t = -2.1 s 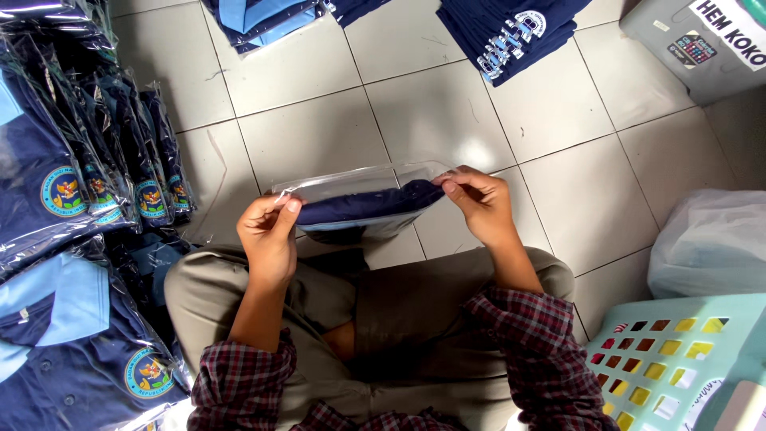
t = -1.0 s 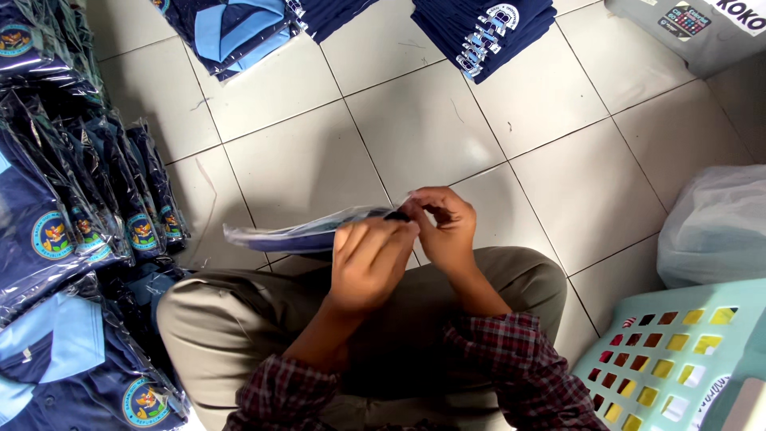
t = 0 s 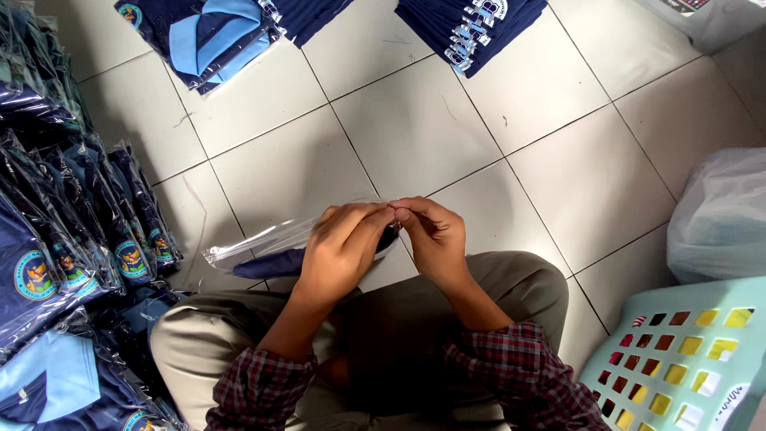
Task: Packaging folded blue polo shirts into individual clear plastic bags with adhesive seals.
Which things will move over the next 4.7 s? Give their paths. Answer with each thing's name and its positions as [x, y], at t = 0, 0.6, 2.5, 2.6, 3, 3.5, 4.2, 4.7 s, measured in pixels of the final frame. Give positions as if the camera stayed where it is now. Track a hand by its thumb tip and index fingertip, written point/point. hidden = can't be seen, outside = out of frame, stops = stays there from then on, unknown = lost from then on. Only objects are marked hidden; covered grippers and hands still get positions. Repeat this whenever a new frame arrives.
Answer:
navy polo shirt in clear bag: [287, 255] [286, 249] [334, 232] [335, 234] [335, 204] [348, 193] stops
thin adhesive backing strip: [287, 227] [289, 220] hidden [78, 224] hidden hidden hidden hidden
right hand: [396, 209]/[391, 204] [395, 215]/[389, 209] [426, 185]/[418, 179] [426, 185]/[418, 179] [402, 121]/[393, 118] [403, 127]/[416, 126] [392, 126]/[393, 125] [396, 126]/[396, 130]

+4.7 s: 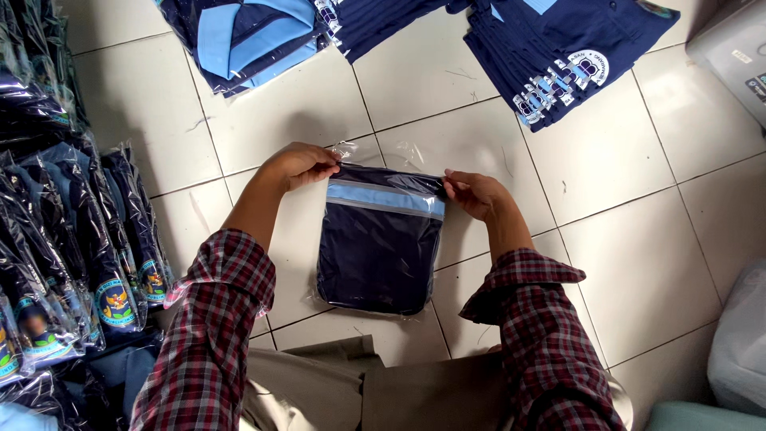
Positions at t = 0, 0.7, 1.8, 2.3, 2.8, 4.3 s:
navy polo shirt in clear bag: [381, 239] [381, 241] [380, 251] [375, 255] [371, 261] [348, 324]
left hand: [333, 159]/[339, 158] [339, 164]/[337, 161] [320, 194]/[322, 170] [321, 200]/[321, 180] [373, 240]/[372, 204] [287, 285]/[263, 270]
right hand: [448, 173]/[445, 175] [453, 162]/[447, 174] [443, 197]/[441, 180] [441, 204]/[446, 179] [382, 240]/[381, 207] [400, 308]/[414, 269]

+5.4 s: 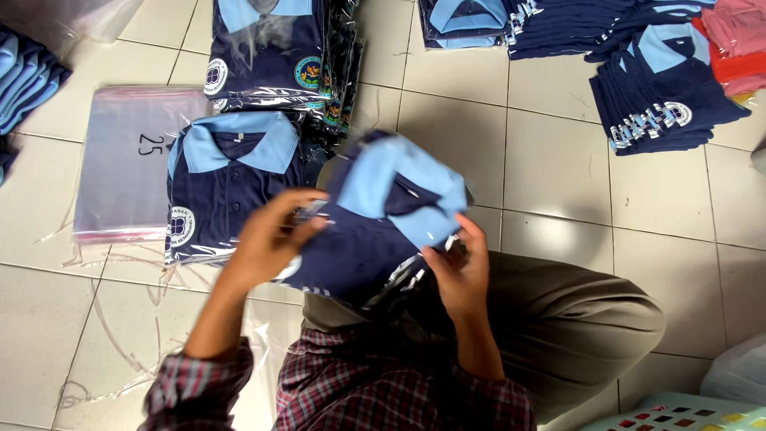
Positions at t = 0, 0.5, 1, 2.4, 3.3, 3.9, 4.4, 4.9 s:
navy polo shirt in clear bag: [371, 225] [240, 191] [244, 181] [366, 136] stops
pack of plastic bags marked 25: [138, 163] [138, 163] [134, 160] hidden [611, 252] [632, 243] [611, 247] [613, 245]
left hand: [320, 224]/[323, 198] [148, 200]/[153, 182] [139, 202]/[130, 228] unknown
right hand: [423, 250]/[455, 216] [283, 211]/[284, 176] [290, 198]/[290, 169] [344, 176]/[343, 151] [668, 293]/[667, 299] [661, 227]/[664, 220] [563, 211]/[576, 217] [567, 217]/[573, 222]

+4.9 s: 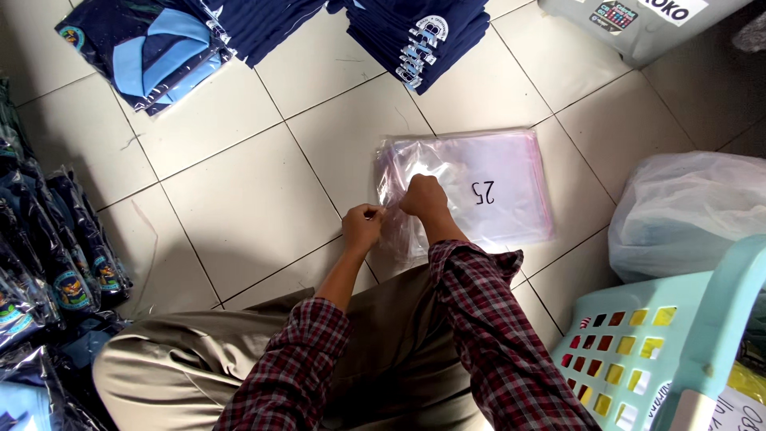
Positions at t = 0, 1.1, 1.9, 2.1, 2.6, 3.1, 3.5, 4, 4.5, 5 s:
single clear plastic bag: hidden hidden [385, 189] [376, 187] [417, 35] [490, 143] [439, 191] [406, 192] [497, 153] [377, 166]
left hand: [382, 211]/[382, 208] [383, 212]/[382, 212] [388, 207]/[387, 214] [358, 199]/[354, 201] [419, 41]/[404, 29] [423, 170]/[414, 168] [420, 190]/[416, 194] [387, 164]/[398, 169] [434, 237]/[432, 214] [316, 185]/[344, 185]
right hand: [406, 200]/[415, 200] [390, 203]/[405, 189] [401, 196]/[407, 191] [403, 198]/[408, 190] [392, 208]/[400, 198] [436, 224]/[428, 224] [453, 203]/[453, 204] [397, 230]/[429, 167] [513, 204]/[529, 170] [369, 217]/[343, 209]

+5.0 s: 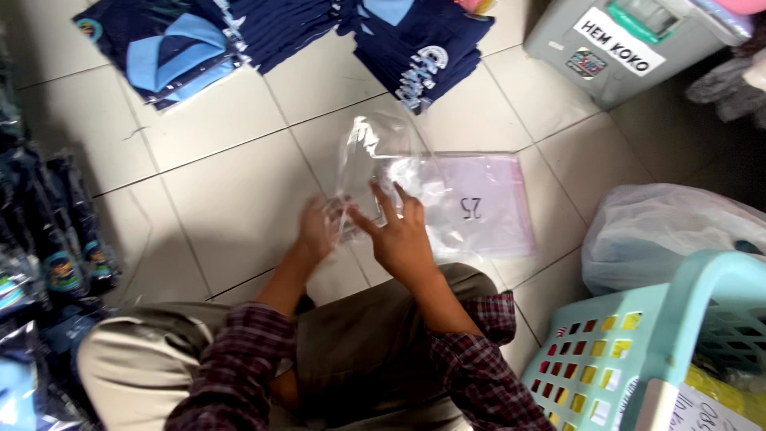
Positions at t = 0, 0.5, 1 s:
single clear plastic bag: [383, 180] [287, 237] [313, 229]
left hand: [322, 194]/[347, 197] [253, 256]/[252, 248] [250, 246]/[260, 234]
right hand: [375, 224]/[352, 215] [323, 280]/[314, 241] [463, 45]/[467, 55]

